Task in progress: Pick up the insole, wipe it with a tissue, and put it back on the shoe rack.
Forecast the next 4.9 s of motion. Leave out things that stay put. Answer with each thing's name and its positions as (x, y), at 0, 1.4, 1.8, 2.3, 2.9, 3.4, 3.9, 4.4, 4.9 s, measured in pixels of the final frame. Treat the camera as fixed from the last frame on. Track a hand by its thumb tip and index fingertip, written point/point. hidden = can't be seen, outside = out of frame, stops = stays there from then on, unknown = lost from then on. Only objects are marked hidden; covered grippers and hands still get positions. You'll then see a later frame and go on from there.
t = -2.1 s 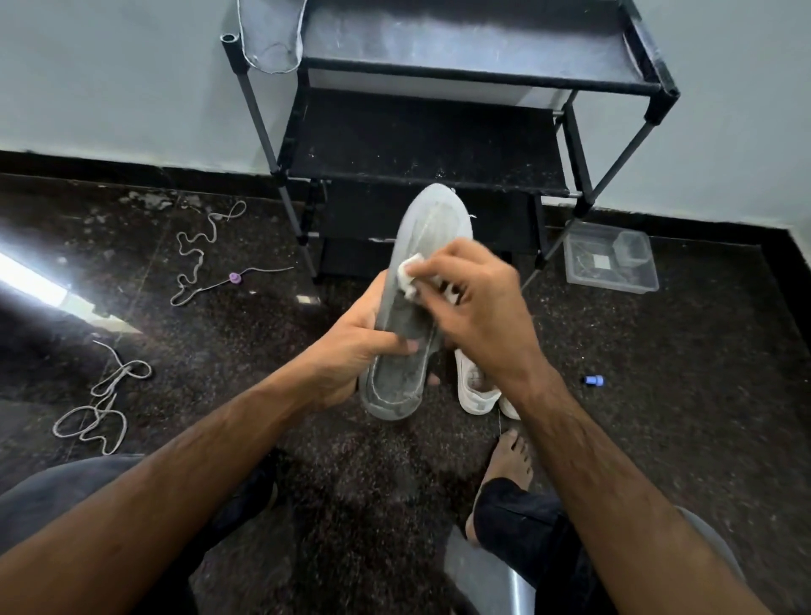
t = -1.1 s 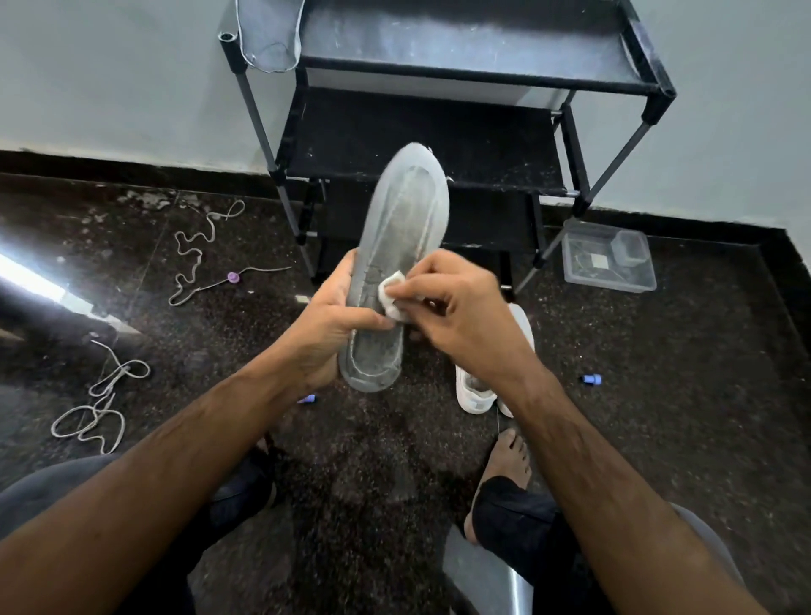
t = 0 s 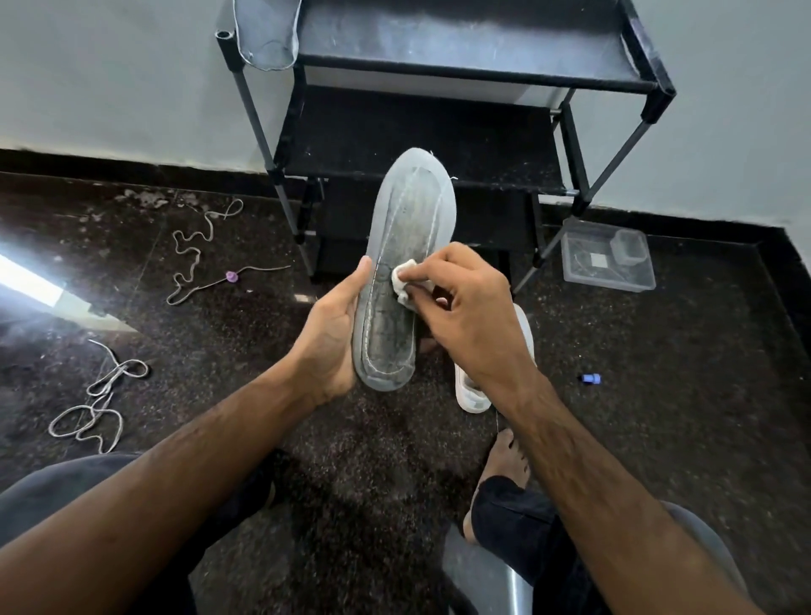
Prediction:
grey insole: (402, 269) (380, 279) (408, 257) (416, 253) (374, 250) (415, 254) (403, 252) (379, 219) (357, 23)
white tissue: (404, 280) (370, 310) (368, 314) (383, 289) (352, 337) (378, 290) (395, 337) (423, 246) outside
left hand: (374, 267)/(419, 273) (347, 247)/(407, 270) (345, 255)/(402, 256) (346, 252)/(406, 257) (351, 261)/(373, 241) (342, 257)/(410, 266) (373, 263)/(408, 265) (364, 285)/(359, 224) (341, 68)/outside
right hand: (409, 288)/(406, 272) (377, 318)/(370, 300) (375, 315)/(369, 300) (387, 299)/(382, 282) (359, 339)/(349, 327) (386, 297)/(380, 280) (394, 330)/(386, 321) (427, 245)/(420, 237) outside

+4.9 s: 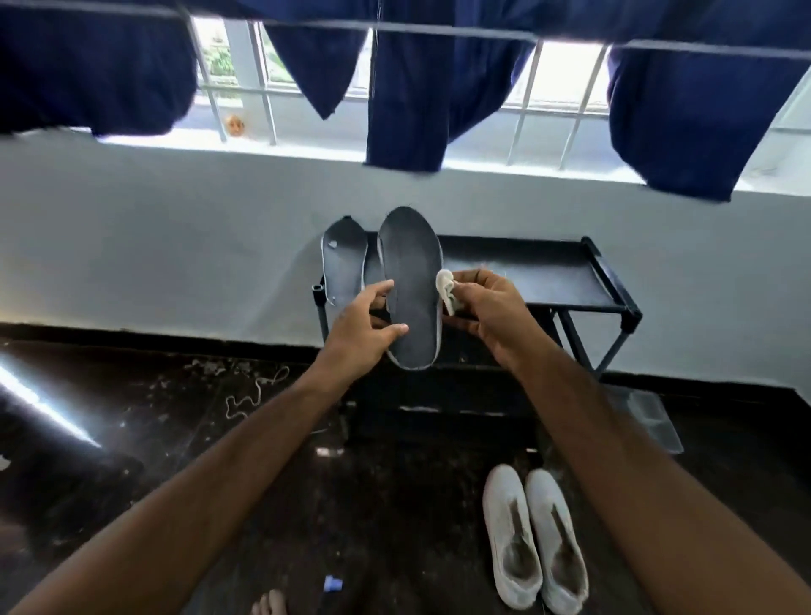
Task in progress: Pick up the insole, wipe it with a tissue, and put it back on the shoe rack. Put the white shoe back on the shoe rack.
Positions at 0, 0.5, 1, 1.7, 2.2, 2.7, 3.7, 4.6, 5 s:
grey insole: (411, 288) (394, 253) (390, 264) stops
white tissue: (446, 289) (419, 239) (419, 245) (725, 188) outside outside outside (660, 394) (656, 407)
left hand: (404, 327)/(392, 280) (382, 269)/(382, 244) (381, 265)/(376, 256) (707, 178)/(712, 180) outside outside outside (665, 422)/(647, 417) (658, 426)/(637, 417)
right hand: (447, 287)/(445, 284) (423, 241)/(418, 235) (424, 251)/(414, 240) (721, 201)/(726, 180) outside outside outside (665, 392)/(665, 393) (666, 418)/(654, 412)

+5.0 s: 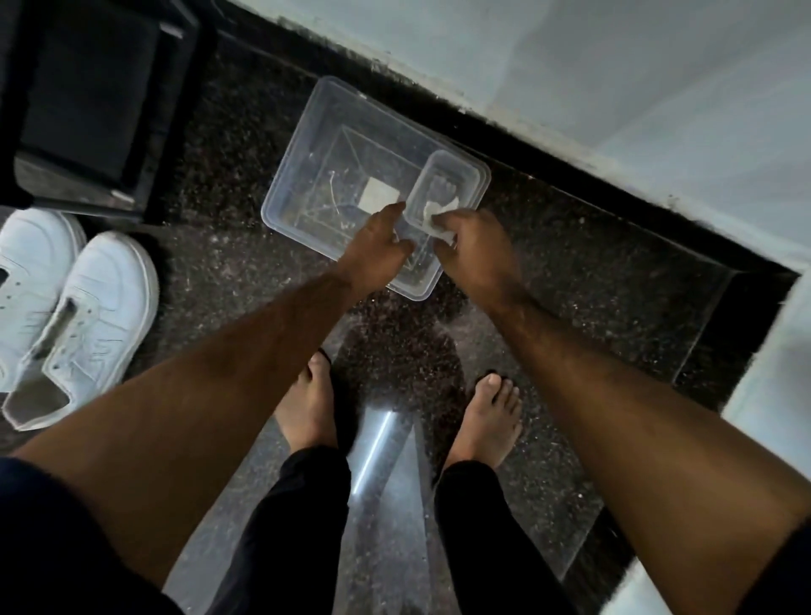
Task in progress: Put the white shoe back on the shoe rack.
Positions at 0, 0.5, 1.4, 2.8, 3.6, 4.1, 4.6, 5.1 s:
white shoe: (25, 292) (25, 292) (25, 292) (25, 292) (25, 292) (2, 302) outside hidden
left hand: (408, 250)/(405, 213) (406, 247)/(405, 190) unknown
right hand: (435, 243)/(435, 220) (438, 242)/(441, 202) unknown

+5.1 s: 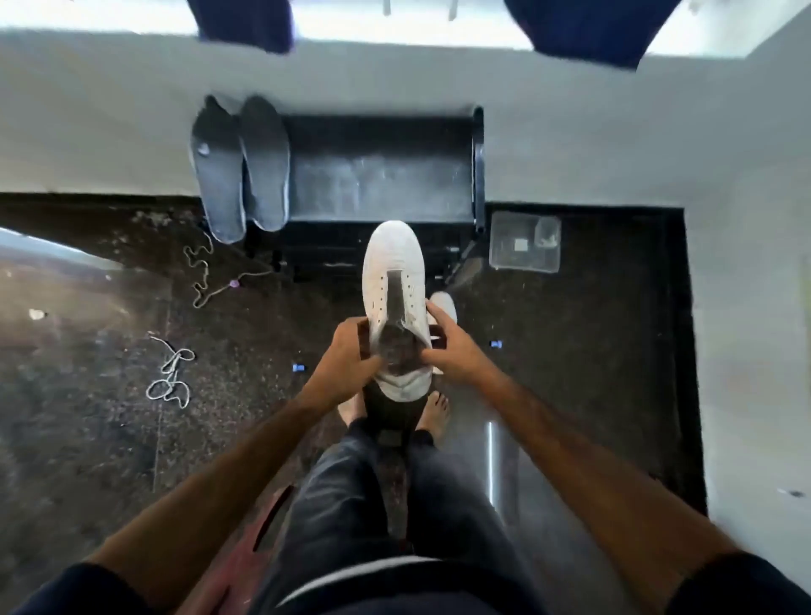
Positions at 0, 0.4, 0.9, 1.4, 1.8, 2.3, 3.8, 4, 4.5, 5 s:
white shoe: (397, 309) (383, 226) (367, 173) stops
white shoe: (444, 317) (444, 317) (444, 317) (444, 317) (444, 317) (446, 327) (485, 200) (459, 174) (438, 165) (436, 146)
left hand: (387, 356)/(376, 332) (373, 271)/(357, 253) (358, 204)/(349, 189) (341, 203)/(338, 189) (413, 322)/(419, 322) (450, 353)/(433, 338) (484, 236)/(470, 199) (452, 200)/(452, 168) (437, 176)/(432, 165) (355, 189)/(340, 163)
right hand: (413, 361)/(421, 304) (412, 268)/(407, 216) (393, 193)/(378, 161) (395, 196)/(399, 174) (485, 319)/(481, 309) (455, 356)/(462, 346) (492, 252)/(505, 215) (466, 215)/(469, 190) (443, 195)/(448, 179) (405, 168)/(405, 134)

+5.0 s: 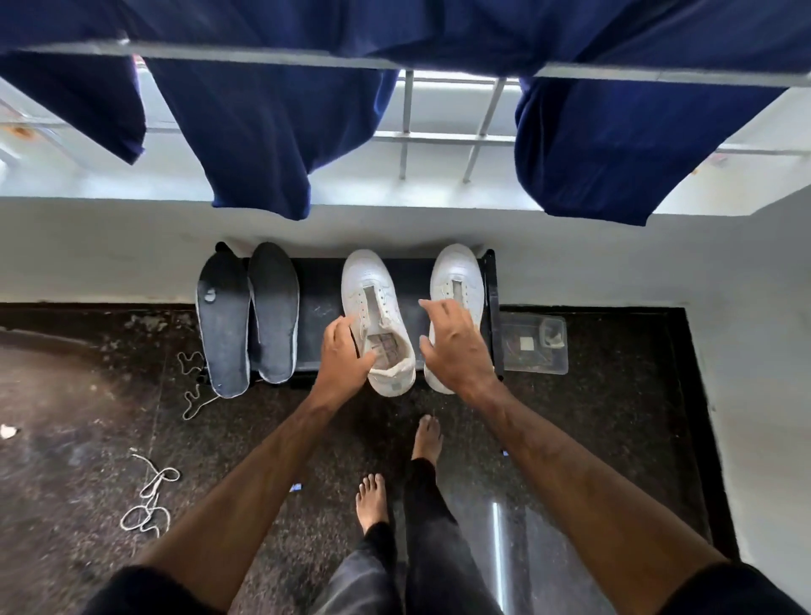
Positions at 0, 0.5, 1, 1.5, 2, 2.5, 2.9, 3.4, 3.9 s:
white shoe: (376, 322) (375, 324) (382, 307) stops
white shoe: (456, 302) (456, 302) (456, 302) (451, 310) (444, 310) (434, 300) (431, 301) (432, 302) (436, 289)
left hand: (373, 355)/(357, 323) (380, 340)/(358, 302) (369, 325)/(365, 281) (368, 327)/(358, 294) (362, 338)/(362, 289) (355, 344)/(362, 288) (362, 342)/(364, 289) (375, 314)/(367, 289) (354, 373)/(339, 333)
right hand: (426, 335)/(426, 299) (405, 328)/(400, 308) (399, 327)/(398, 292) (458, 318)/(478, 286) (469, 321)/(467, 281) (458, 314)/(457, 274) (453, 318)/(450, 277) (434, 298)/(447, 277) (371, 348)/(374, 299)

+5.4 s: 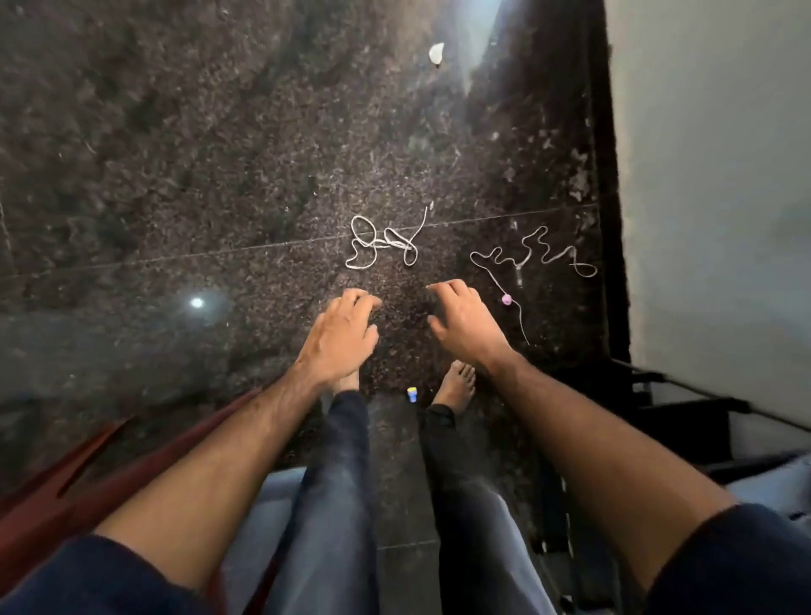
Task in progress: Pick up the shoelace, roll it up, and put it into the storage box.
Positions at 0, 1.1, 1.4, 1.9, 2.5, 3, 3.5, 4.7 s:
white shoelace: (385, 241) (376, 256) (391, 287) (611, 565) hidden hidden hidden hidden
left hand: (370, 327)/(376, 303) (390, 296)/(401, 272) (422, 324)/(426, 304) (583, 540)/(545, 492) unknown
right hand: (434, 320)/(433, 292) (401, 284)/(403, 287) (427, 309)/(429, 310) outside unknown

